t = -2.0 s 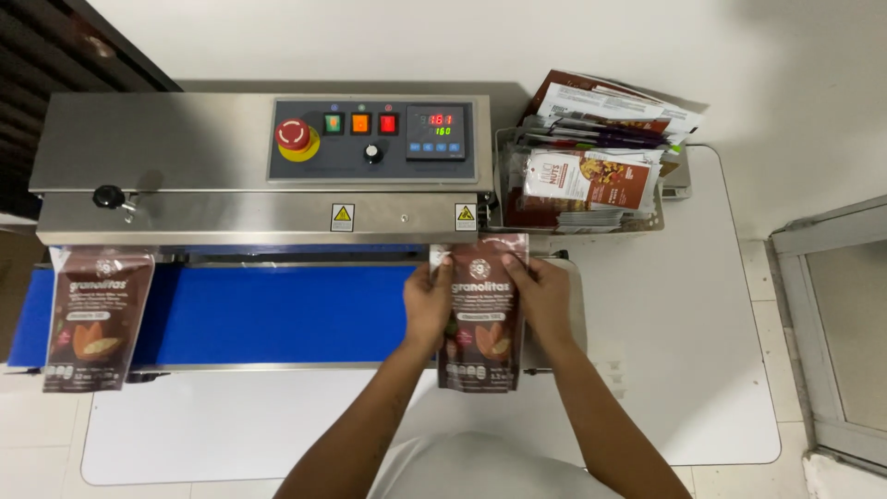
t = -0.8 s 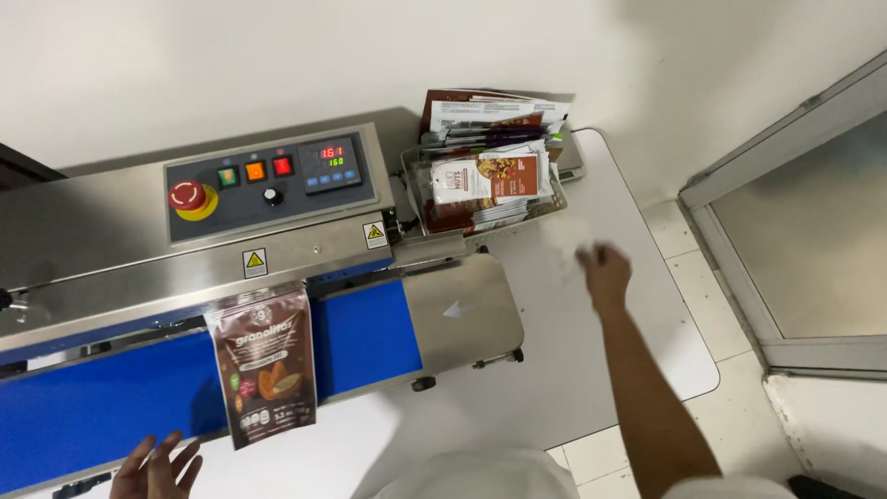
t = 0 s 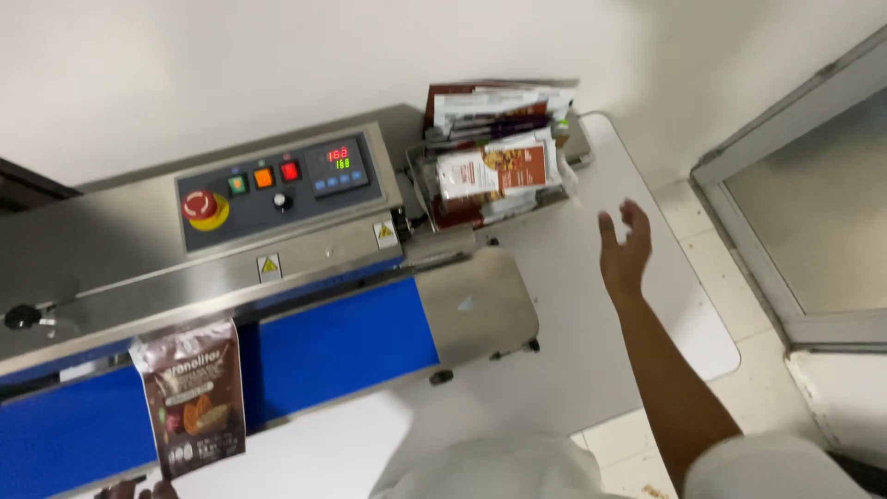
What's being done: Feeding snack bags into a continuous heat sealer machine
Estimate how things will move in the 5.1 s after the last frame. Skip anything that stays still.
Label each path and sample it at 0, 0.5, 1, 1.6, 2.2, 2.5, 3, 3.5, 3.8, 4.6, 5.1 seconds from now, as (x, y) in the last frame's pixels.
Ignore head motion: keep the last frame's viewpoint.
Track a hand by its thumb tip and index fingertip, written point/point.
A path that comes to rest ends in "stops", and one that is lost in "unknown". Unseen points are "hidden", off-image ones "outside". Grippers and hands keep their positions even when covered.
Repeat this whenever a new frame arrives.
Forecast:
bunch of brown snack bags: hidden hidden hidden hidden hidden hidden outside outside outside outside (612, 337)
right hand: (601, 216)/(625, 205) (584, 450)/(587, 434) outside outside outside outside outside outside outside outside outside/(599, 495)

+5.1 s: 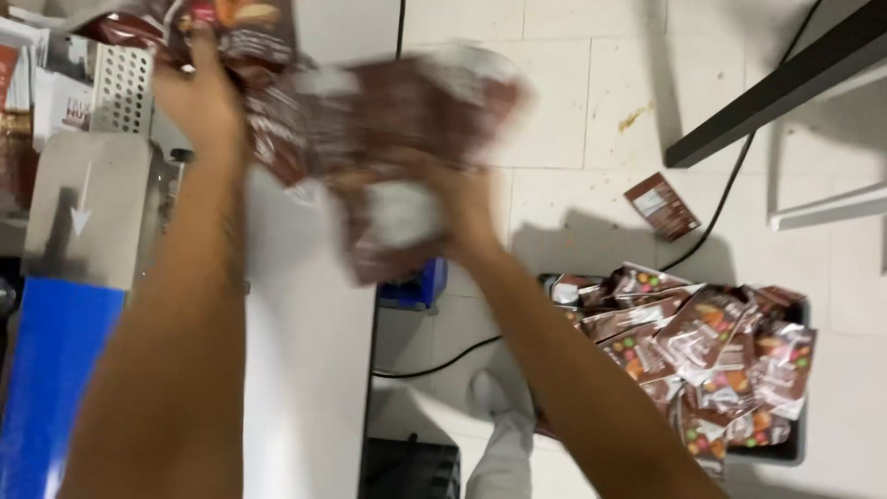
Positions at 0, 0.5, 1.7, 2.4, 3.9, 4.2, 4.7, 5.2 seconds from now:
bunch of brown snack bags: hidden (655, 323) (643, 345) (624, 404) (148, 89) (161, 102) hidden hidden
bunch of brown snack bags: hidden (709, 298) (656, 305) (738, 440) (310, 146) (295, 140) hidden hidden
brown granolitas snack bag: hidden hidden hidden hidden (72, 95) outside outside hidden
left hand: (198, 27)/(192, 38) (399, 246)/(360, 208) (636, 365)/(609, 337) (625, 454)/(631, 456) (35, 97)/(36, 115) (14, 268)/(19, 267) (49, 309)/(22, 289) outside/(20, 258)
right hand: (393, 253)/(393, 161) (387, 331)/(371, 316) (666, 344)/(673, 321) (762, 496)/(754, 469) (270, 140)/(319, 102) (251, 139)/(273, 56) (171, 111)/(177, 107) outside/(4, 202)

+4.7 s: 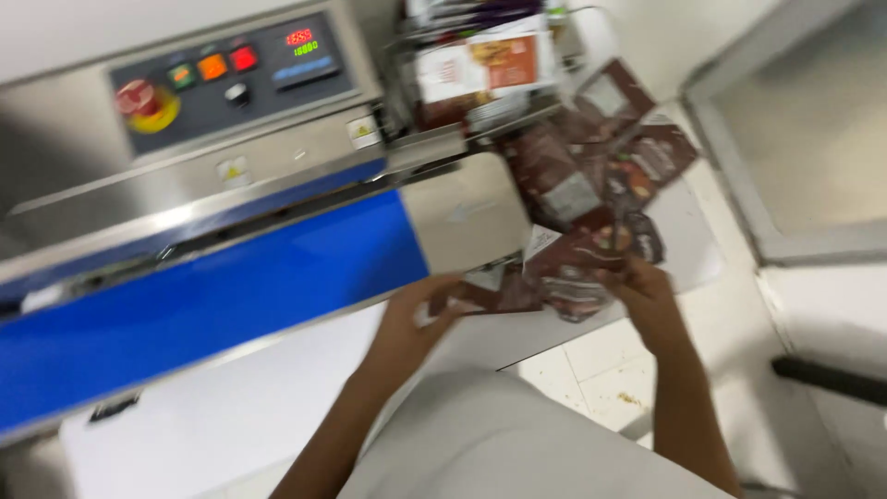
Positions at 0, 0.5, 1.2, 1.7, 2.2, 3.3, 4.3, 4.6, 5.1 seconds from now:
brown granolitas snack bag: (579, 263) (404, 203) (343, 224) (9, 307) (9, 307) (9, 307) (9, 307) (9, 307) hidden
brown granolitas snack bag: hidden hidden hidden hidden hidden (344, 154) (76, 233) stops
brown granolitas snack bag: hidden hidden hidden hidden hidden (538, 189) (557, 169) (515, 253) (438, 199)
left hand: (464, 309)/(462, 276) (437, 195)/(448, 209) (329, 202)/(336, 214) (215, 313)/(213, 301) (407, 234)/(409, 206) (395, 184)/(407, 194) (332, 255)/(316, 242) (520, 275)/(522, 215) (416, 187)/(430, 210)
right hand: (590, 275)/(590, 270) (493, 182)/(482, 188) (378, 180)/(379, 182) (561, 214)/(560, 193) (555, 146)/(549, 134) (447, 152)/(445, 158) (599, 170)/(599, 170) (584, 177)/(590, 126) (488, 160)/(481, 172)

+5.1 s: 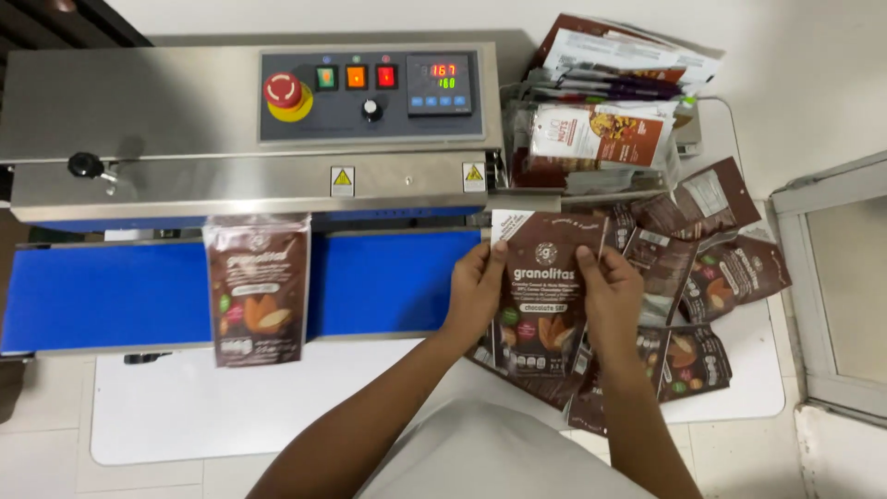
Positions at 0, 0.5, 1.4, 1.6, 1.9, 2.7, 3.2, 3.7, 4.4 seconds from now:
brown granolitas snack bag: (543, 291) (474, 266) (369, 335) (369, 335) (369, 335) (369, 335) (369, 335) hidden hidden
brown granolitas snack bag: hidden hidden (579, 395) (652, 419) (552, 321) (503, 260) (435, 273) (85, 344) (85, 344)
brown granolitas snack bag: (624, 381) (624, 381) (624, 381) (624, 381) (624, 381) (624, 381) (624, 381) (622, 379) (576, 338)
left hand: (499, 242)/(505, 268) (431, 232)/(442, 240) (452, 351)/(461, 331) (539, 366)/(551, 375) (546, 300)/(538, 300) (469, 219)/(470, 240) (344, 244)/(343, 236) (326, 306)/(326, 295) (567, 297)/(552, 312)
right hand: (583, 244)/(571, 251) (501, 222)/(494, 224) (596, 376)/(605, 365) (656, 380)/(662, 378) (583, 411)/(595, 395) (526, 214)/(521, 231) (484, 253)/(495, 223) (635, 432)/(638, 437) (604, 306)/(630, 277)

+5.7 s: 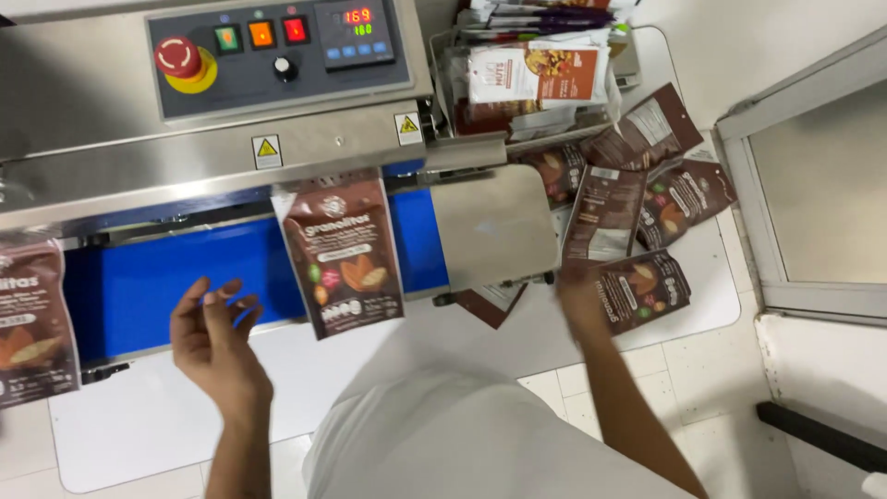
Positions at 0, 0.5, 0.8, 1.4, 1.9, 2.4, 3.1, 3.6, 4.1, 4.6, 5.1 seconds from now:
brown granolitas snack bag: (492, 302) (511, 334) (513, 314) (467, 206) (375, 208) (58, 229) (58, 229) (58, 229) (58, 229) hidden hidden
brown granolitas snack bag: (640, 291) (640, 291) (640, 291) (640, 291) (640, 291) (623, 296) (517, 225) (480, 222) (400, 215) (128, 310) (128, 310)
brown granolitas snack bag: (604, 215) (604, 215) (604, 215) (604, 215) (604, 215) (604, 215) (604, 215) (604, 215) (604, 215) (604, 215) (595, 239)
left hand: (209, 296)/(204, 285) (478, 402)/(471, 308) (467, 283)/(474, 267) (439, 176)/(450, 192) (324, 199)/(328, 205) (216, 291)/(214, 280) (476, 193)/(465, 171) (472, 193)/(477, 207) (367, 195)/(375, 205) (216, 284)/(207, 276) (463, 294)/(473, 278)
right hand: (559, 282)/(577, 266) (543, 310)/(546, 318) (586, 279)/(575, 289) (499, 166)/(502, 186) (418, 176)/(424, 178) (653, 290)/(692, 290) (591, 293)/(599, 290) (535, 190)/(523, 205) (427, 172)/(424, 178) (612, 248)/(669, 255) (549, 273)/(584, 235)

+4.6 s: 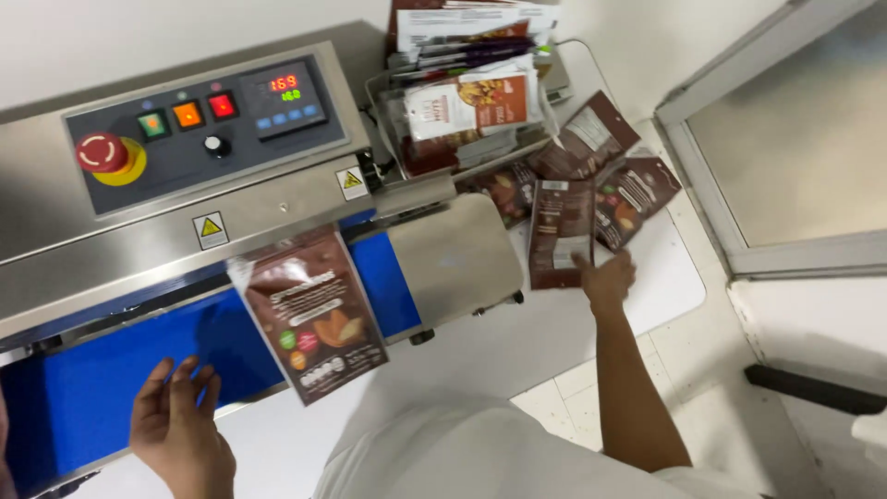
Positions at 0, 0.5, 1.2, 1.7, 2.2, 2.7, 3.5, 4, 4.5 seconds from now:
brown granolitas snack bag: (561, 233) (553, 257) (517, 373) (381, 325) (345, 275) (88, 406) stops
brown granolitas snack bag: (504, 191) (504, 191) (504, 191) (504, 191) (504, 191) (511, 189) (423, 261) (449, 273) (458, 278)
left hand: (178, 371)/(168, 364) (427, 343)/(435, 323) (484, 411)/(463, 323) (408, 230)/(421, 252) (345, 237)/(358, 246) (182, 352)/(172, 343) (428, 269)/(417, 252) (395, 230)/(410, 249) (410, 234)/(419, 253)
right hand: (574, 255)/(628, 252) (519, 289)/(546, 246) (550, 365)/(538, 363) (474, 222)/(471, 236) (402, 219)/(400, 221) (522, 186)/(539, 171) (505, 271)/(535, 234) (467, 211)/(462, 217) (476, 217)/(471, 225)

